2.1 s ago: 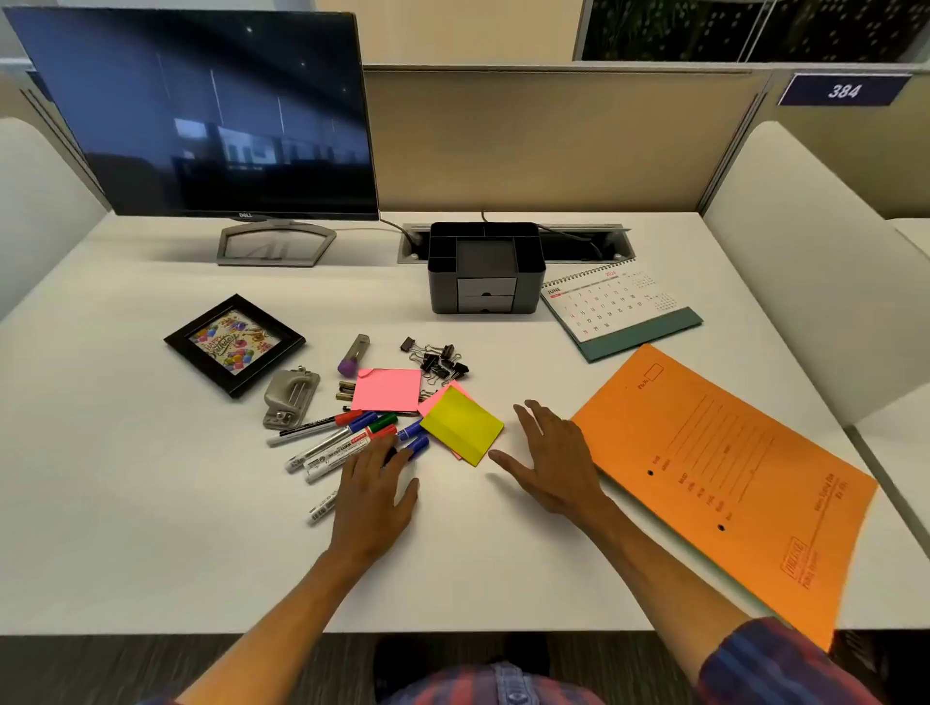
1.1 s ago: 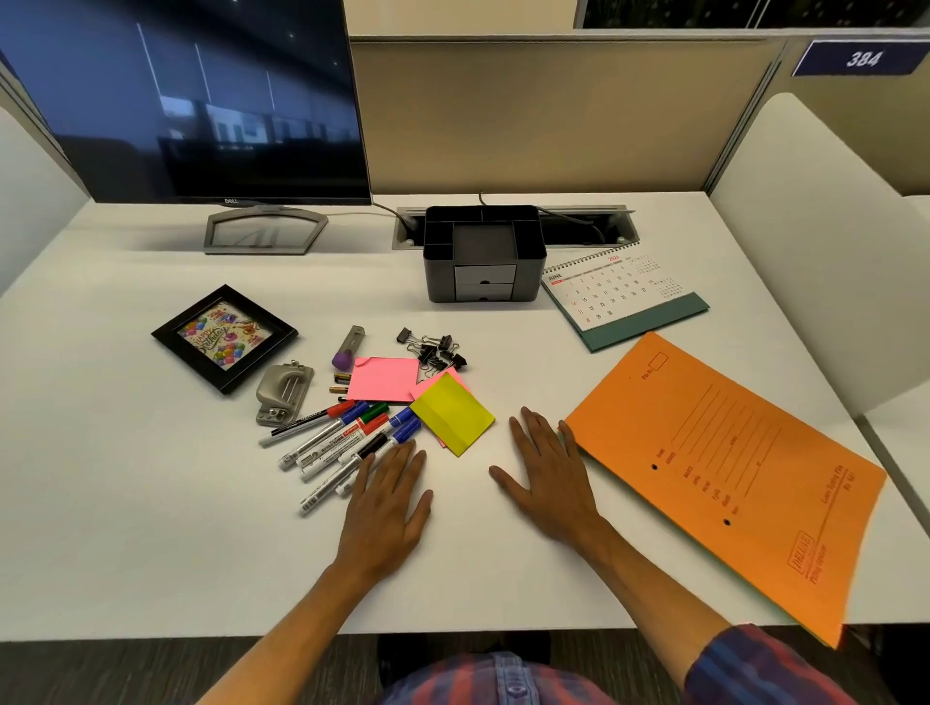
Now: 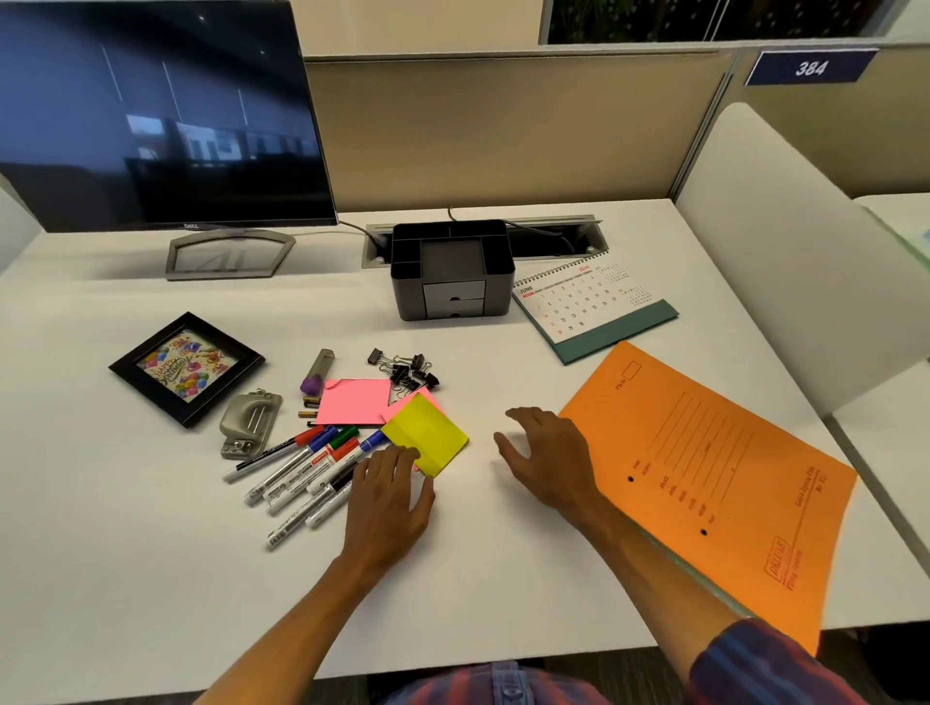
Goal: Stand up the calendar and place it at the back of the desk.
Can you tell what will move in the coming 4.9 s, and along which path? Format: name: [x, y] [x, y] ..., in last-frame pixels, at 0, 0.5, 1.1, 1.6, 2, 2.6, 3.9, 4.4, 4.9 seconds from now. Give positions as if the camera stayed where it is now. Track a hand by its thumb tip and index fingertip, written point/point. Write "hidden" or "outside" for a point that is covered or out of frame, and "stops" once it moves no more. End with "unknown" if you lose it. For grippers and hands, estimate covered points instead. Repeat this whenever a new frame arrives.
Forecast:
spiral desk calendar: [593, 307] [593, 307] [593, 307] [593, 301] [592, 302] [606, 295] [668, 249] [674, 243] [674, 237]
left hand: [427, 478]/[416, 460] [485, 433]/[475, 414] [552, 374]/[534, 361] [574, 331]/[554, 333] [565, 318]/[550, 325] [562, 313]/[552, 308] [589, 292]/[594, 251] [596, 291]/[602, 240] [596, 279]/[605, 237]
right hand: [499, 436]/[510, 414] [563, 390]/[571, 368] [629, 338]/[647, 318] [640, 314]/[669, 296] [639, 303]/[663, 304] [686, 303]/[671, 302] [726, 294]/[719, 274] [717, 288]/[720, 268] [719, 284]/[724, 272]

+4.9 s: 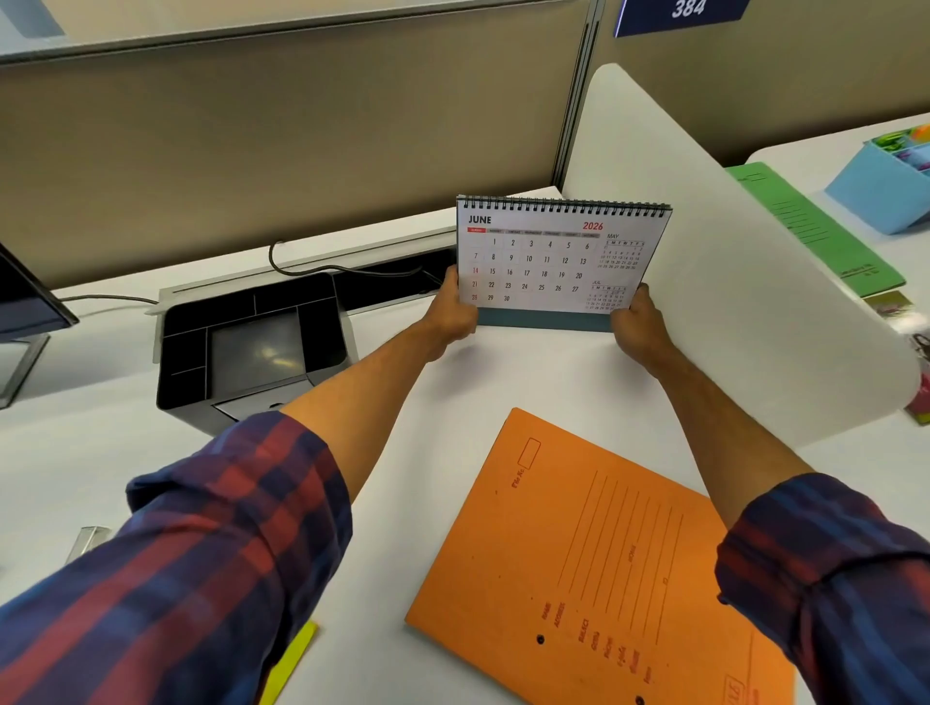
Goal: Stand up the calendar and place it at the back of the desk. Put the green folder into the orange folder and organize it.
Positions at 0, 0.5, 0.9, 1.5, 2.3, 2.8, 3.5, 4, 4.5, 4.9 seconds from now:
spiral desk calendar: [555, 263] [556, 267] [565, 324] stops
orange folder: [607, 579] [607, 579] [607, 579] [607, 579] [607, 579] [618, 593] [478, 627] [405, 583] [328, 596] [272, 668]
left hand: [470, 329]/[473, 269] [471, 314]/[461, 281] [465, 359]/[443, 328] [458, 492]/[440, 475] [412, 668]/[393, 596] [408, 699]/[395, 620] outside/[407, 699] outside/[213, 693] outside outside
right hand: [618, 309]/[622, 289] [625, 306]/[643, 291] [607, 351]/[629, 332] [610, 459]/[621, 433] [563, 683]/[580, 589] outside/[549, 682] outside [540, 676]/[635, 540] [489, 670]/[481, 602] [513, 633]/[476, 637]

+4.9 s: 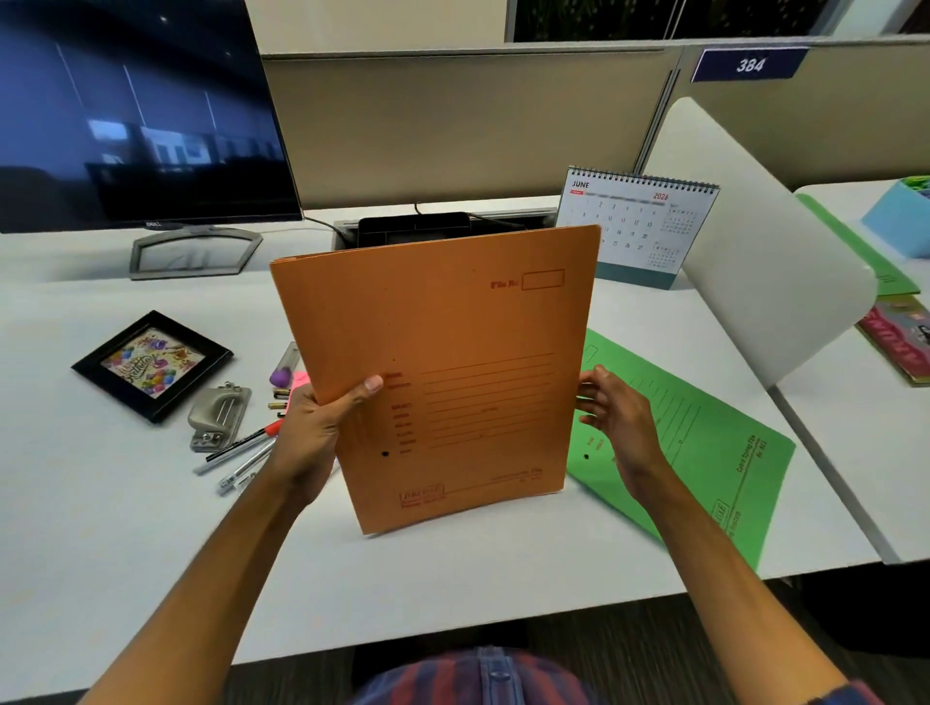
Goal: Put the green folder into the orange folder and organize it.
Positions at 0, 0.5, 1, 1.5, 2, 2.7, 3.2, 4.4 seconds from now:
orange folder: [448, 378] [435, 396] [439, 393] [441, 392] [453, 392] [478, 342] [481, 337] [482, 382]
green folder: [679, 443] [679, 443] [668, 449] [658, 444] [666, 377] [557, 127] [483, 152] [452, 296]
left hand: [372, 375]/[372, 350] [370, 392]/[361, 363] [379, 388]/[366, 363] [379, 385]/[362, 364] [366, 366]/[369, 350] [370, 329]/[368, 312] [376, 310]/[368, 294] [417, 401]/[393, 345]
right hand: [594, 370]/[567, 383] [640, 423]/[677, 396] [656, 419]/[695, 388] [660, 418]/[691, 400] [696, 345]/[687, 327] [631, 317]/[601, 302] [562, 345]/[574, 321] [548, 392]/[569, 343]

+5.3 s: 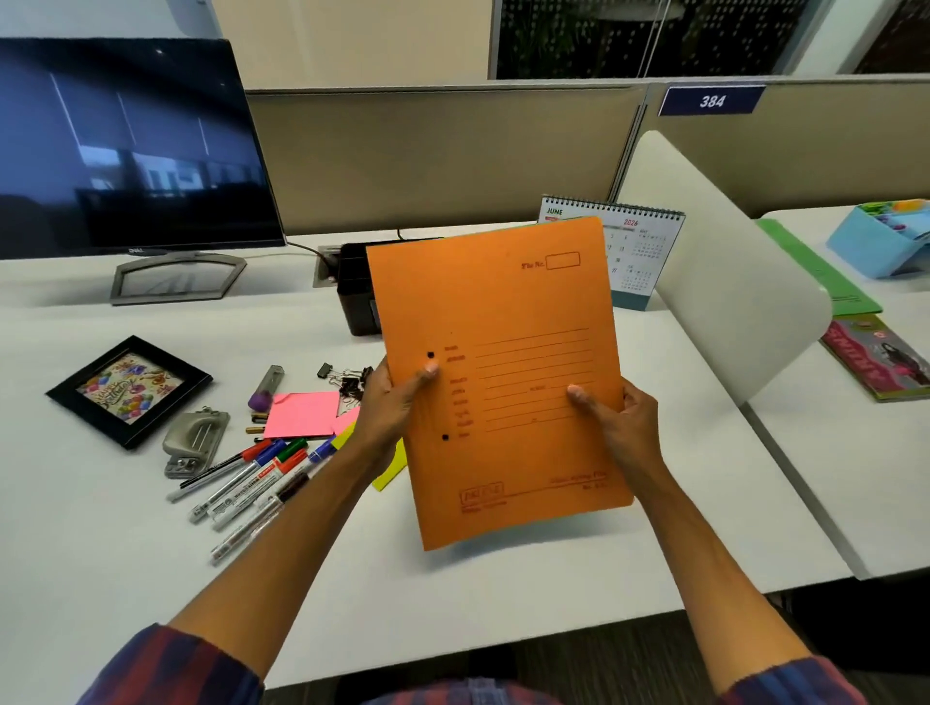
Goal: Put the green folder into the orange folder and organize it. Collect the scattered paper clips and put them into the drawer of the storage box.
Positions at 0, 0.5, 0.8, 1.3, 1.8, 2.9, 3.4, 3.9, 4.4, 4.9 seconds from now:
orange folder: [503, 381] [583, 419] [613, 413] [636, 418] [651, 407] [663, 395] stops
left hand: [434, 359]/[423, 341] [503, 420]/[493, 394] [539, 412]/[533, 395] [570, 414]/[570, 406] [583, 403]/[579, 399] [561, 392]/[543, 379] [455, 425]/[453, 409] [392, 492]/[383, 473] [379, 512]/[361, 489] [380, 508]/[365, 470]
right hand: [580, 381]/[592, 366] [637, 399]/[645, 396] [684, 394]/[676, 395] [705, 397]/[699, 402] [704, 387]/[716, 397] [650, 386]/[658, 378] [527, 413]/[531, 397] [470, 434]/[475, 409] [416, 383]/[423, 371] [395, 332]/[401, 327]

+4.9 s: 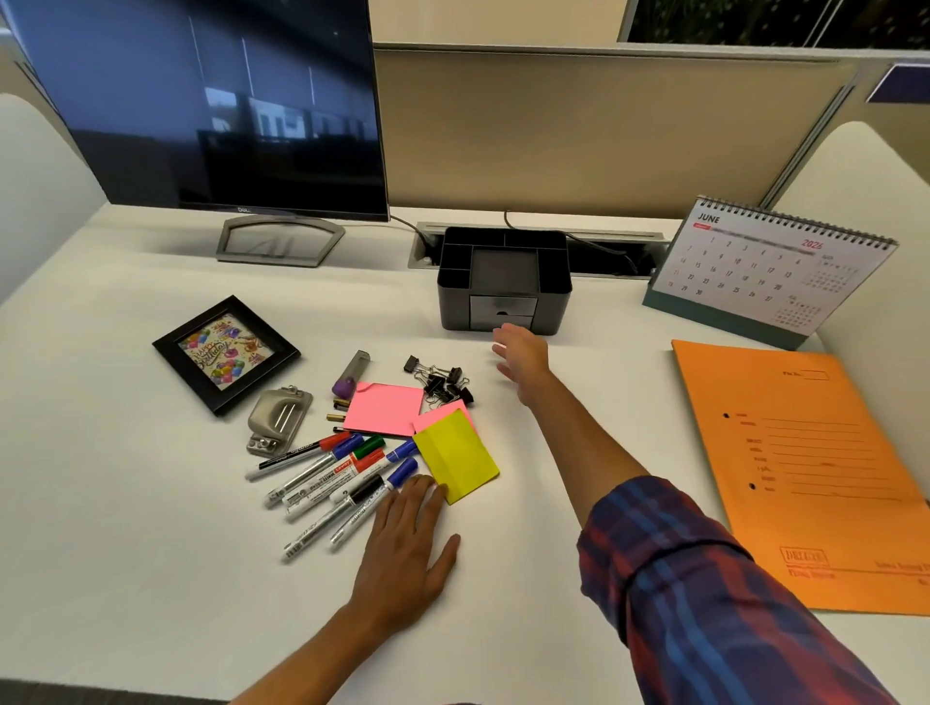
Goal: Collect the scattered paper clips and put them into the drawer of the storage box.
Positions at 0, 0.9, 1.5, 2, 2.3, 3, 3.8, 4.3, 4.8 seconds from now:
clear plastic drawer: [503, 307] [503, 311] [513, 327] [530, 355] [536, 367] stops
left hand: [456, 537]/[443, 488] [464, 518]/[443, 456] stops
right hand: [494, 337]/[500, 330] [495, 301]/[489, 318] [513, 340]/[529, 350] [527, 374]/[538, 385] [534, 377]/[542, 392] [538, 378]/[548, 407] [573, 379]/[570, 395] [470, 387]/[478, 372] [467, 378]/[472, 374]

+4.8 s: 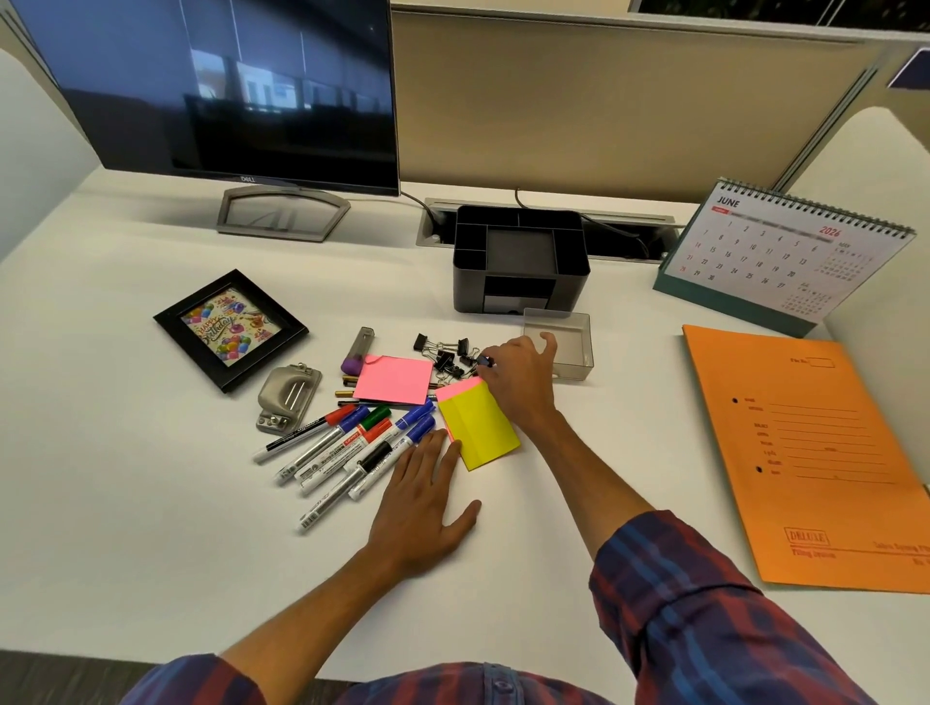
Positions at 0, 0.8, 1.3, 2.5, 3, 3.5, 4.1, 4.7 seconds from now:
black binder clip: [484, 360] [564, 344] [562, 354] stops
black binder clip: hidden [476, 371] [476, 371] [559, 338] hidden hidden hidden hidden
black binder clip: [466, 360] [466, 360] [466, 360] [466, 360] [466, 360] [496, 331] [492, 328] [546, 322]
right hand: [480, 358]/[484, 354] [559, 331]/[571, 330] [477, 362]/[486, 351] [553, 335]/[559, 334] [502, 338]/[509, 326] [496, 333]/[507, 335] [492, 341]/[495, 338] [544, 320]/[545, 320]

